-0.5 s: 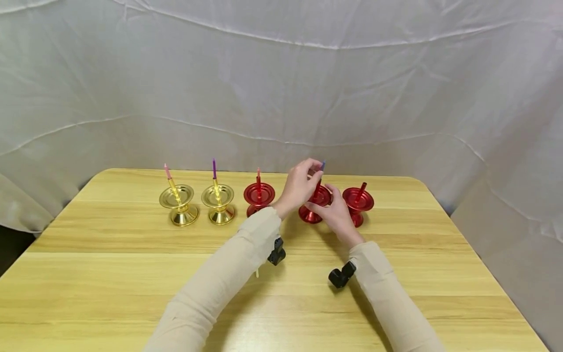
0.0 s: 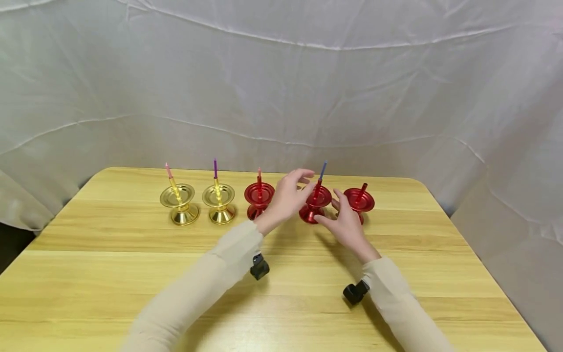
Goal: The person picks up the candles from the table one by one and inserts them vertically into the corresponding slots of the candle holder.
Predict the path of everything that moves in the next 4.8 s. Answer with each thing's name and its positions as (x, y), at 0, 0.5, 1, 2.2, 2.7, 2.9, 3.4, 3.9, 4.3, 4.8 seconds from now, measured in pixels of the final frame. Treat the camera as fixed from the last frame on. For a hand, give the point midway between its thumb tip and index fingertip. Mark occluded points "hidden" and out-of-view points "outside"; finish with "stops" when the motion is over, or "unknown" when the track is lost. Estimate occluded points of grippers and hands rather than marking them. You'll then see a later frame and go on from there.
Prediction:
pale yellow candle: (257, 267) (257, 267) (257, 267) (254, 263) (263, 237) (272, 221) (333, 190) (357, 175) (363, 169) (368, 172)
left hand: (316, 179) (282, 212) (262, 248) (259, 259) (265, 239) (276, 224) (334, 192) (360, 176) (367, 169) (373, 171)
right hand: (327, 201) (360, 203) (374, 200) (365, 199) stops

